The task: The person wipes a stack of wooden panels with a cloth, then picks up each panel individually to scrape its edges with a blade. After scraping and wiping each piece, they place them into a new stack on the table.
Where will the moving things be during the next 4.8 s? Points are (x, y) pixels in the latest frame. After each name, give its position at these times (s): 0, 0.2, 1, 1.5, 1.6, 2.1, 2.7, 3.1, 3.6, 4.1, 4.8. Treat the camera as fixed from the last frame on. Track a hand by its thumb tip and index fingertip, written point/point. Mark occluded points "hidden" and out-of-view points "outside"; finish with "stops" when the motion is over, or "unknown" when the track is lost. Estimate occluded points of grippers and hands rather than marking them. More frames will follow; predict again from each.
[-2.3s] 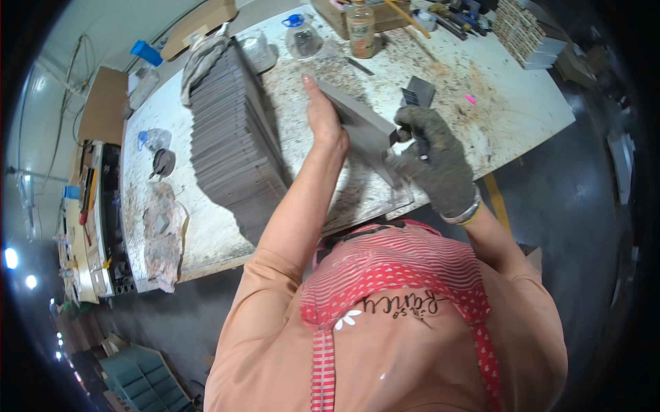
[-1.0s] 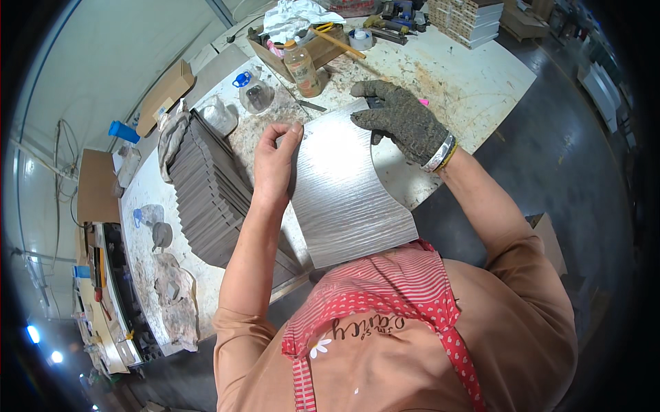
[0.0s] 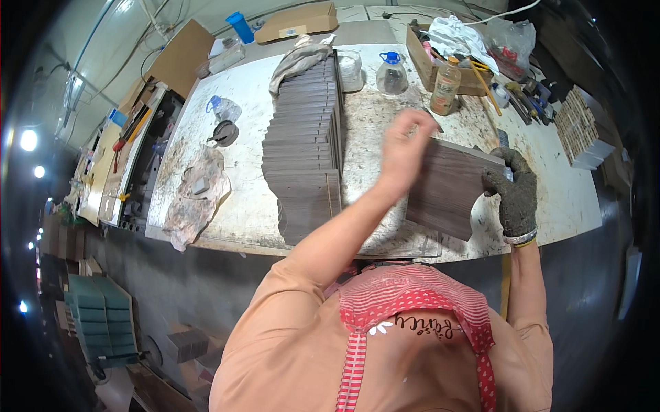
grey wood-grain panel with curved edge: (450, 187) (442, 184) (421, 212) (422, 190) (425, 178) (438, 169) (409, 216) (391, 211) (341, 215) (324, 207) (311, 211)
thin dark scraper blade: (507, 173) (500, 159) (482, 160) (475, 161) stops
left hand: (426, 122)/(429, 128) (349, 112)/(359, 121) (367, 193)/(374, 189) (378, 186)/(378, 179) (376, 182)/(377, 177) (393, 187)/(387, 202) (380, 203)/(393, 188) (378, 226)/(368, 198) (290, 217)/(262, 195) (305, 212)/(286, 193) (300, 215)/(292, 186)
right hand: (489, 170)/(491, 155) (481, 160)/(481, 143) (478, 157)/(472, 141) (483, 166)/(479, 152) (477, 174)/(473, 154) (456, 198)/(456, 179) (446, 233)/(432, 221) (431, 211)/(423, 183) (357, 224)/(363, 212) (333, 215)/(351, 196) (330, 220)/(337, 195)

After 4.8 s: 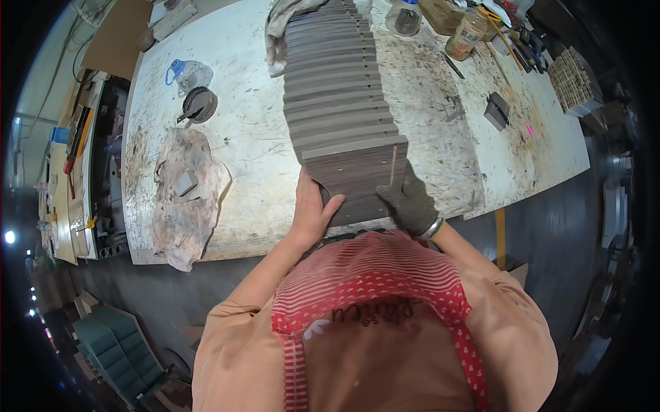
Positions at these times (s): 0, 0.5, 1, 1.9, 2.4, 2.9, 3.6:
grey wood-grain panel with curved edge: (358, 185) (360, 188) (367, 183) (379, 185) (360, 185) (360, 184) (375, 189)
small grey sanding sponge: (185, 183) (185, 183) (185, 183) (185, 183) (178, 160) (282, 138) (372, 145)
left hand: (343, 193)/(324, 158) (240, 181)/(241, 177) (340, 161)/(351, 148) (154, 129)/(156, 134) (182, 174)/(170, 158) (276, 162)/(271, 141) (365, 169)/(365, 128)
right hand: (382, 193)/(389, 163) (391, 184)/(381, 168) (375, 175)/(395, 138) (402, 186)/(407, 165) (385, 182)/(389, 163) (377, 173)/(394, 135) (370, 174)/(375, 137)

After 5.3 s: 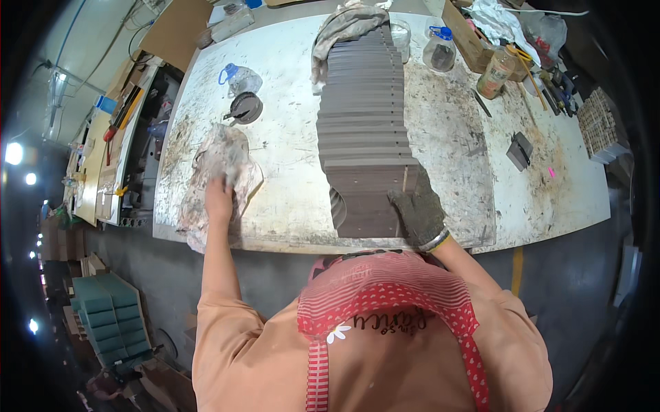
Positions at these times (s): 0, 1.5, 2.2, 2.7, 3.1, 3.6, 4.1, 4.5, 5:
grey wood-grain panel with curved edge: hidden (362, 11) (365, 22) (367, 19) (365, 25) outside outside (493, 107) (487, 212)
stained grey-white cloth: (345, 27) (454, 71) (438, 127) (447, 133) stops
left hand: (225, 175)/(214, 163) (360, 15)/(359, 11) (342, 34)/(342, 33) (328, 39)/(332, 41) (334, 29)/(331, 24) outside outside (361, 114)/(363, 79) (385, 237)/(406, 231)
right hand: (395, 190)/(417, 157) (493, 72)/(492, 57) (434, 137)/(449, 112) (405, 56)/(399, 42) (391, 41)/(391, 32) outside outside (533, 91)/(537, 53) (496, 192)/(488, 158)

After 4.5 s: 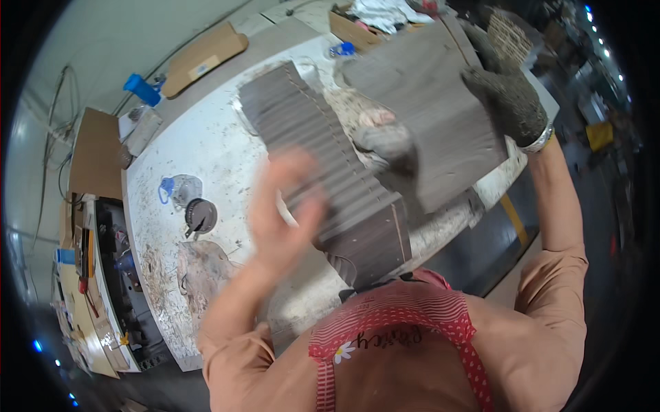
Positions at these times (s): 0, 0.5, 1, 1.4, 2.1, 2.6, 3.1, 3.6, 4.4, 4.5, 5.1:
grey wood-grain panel with curved edge: (433, 111) (461, 192) (428, 181) (438, 190) (452, 205) (455, 199) (454, 199) (452, 201) (450, 198) (448, 198) (456, 198)
thin dark scraper blade: (462, 118) (462, 118) (462, 118) (462, 118) (462, 118) (452, 115) (473, 144) (449, 187) (448, 186) (448, 187) (432, 186)
left hand: (331, 193)/(320, 161) (391, 267)/(406, 252) (364, 250)/(377, 233) (396, 261)/(405, 243) (409, 219)/(406, 219) (410, 207)/(405, 213) (427, 227)/(410, 217) (440, 233)/(433, 220) (431, 220)/(417, 204) (426, 207)/(414, 203) (429, 225)/(416, 208)
right hand: (462, 77)/(452, 39) (460, 171)/(438, 147) (415, 172)/(391, 169) (425, 171)/(412, 155) (441, 170)/(428, 152) (454, 115)/(454, 109) (460, 150)/(457, 143) (451, 187)/(445, 177) (452, 196)/(448, 178) (450, 189)/(448, 178) (435, 190)/(426, 180)

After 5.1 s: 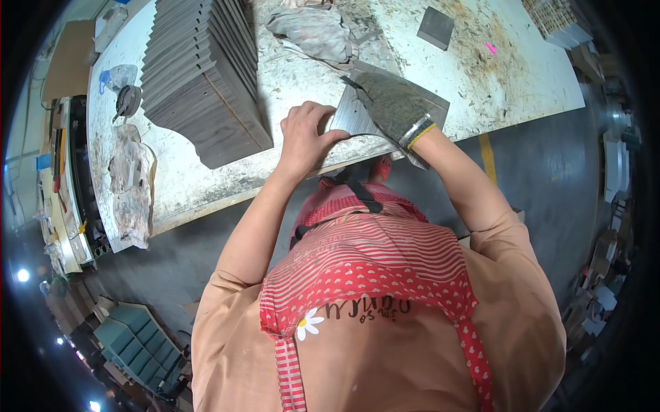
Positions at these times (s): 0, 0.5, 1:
thin dark scraper blade: (353, 84) (332, 115) (356, 91)
left hand: (343, 134)/(333, 108) (341, 133)/(320, 104) (330, 98)/(322, 72)
right hand: (364, 93)/(359, 79) (354, 124)/(347, 111) (367, 96)/(356, 80)

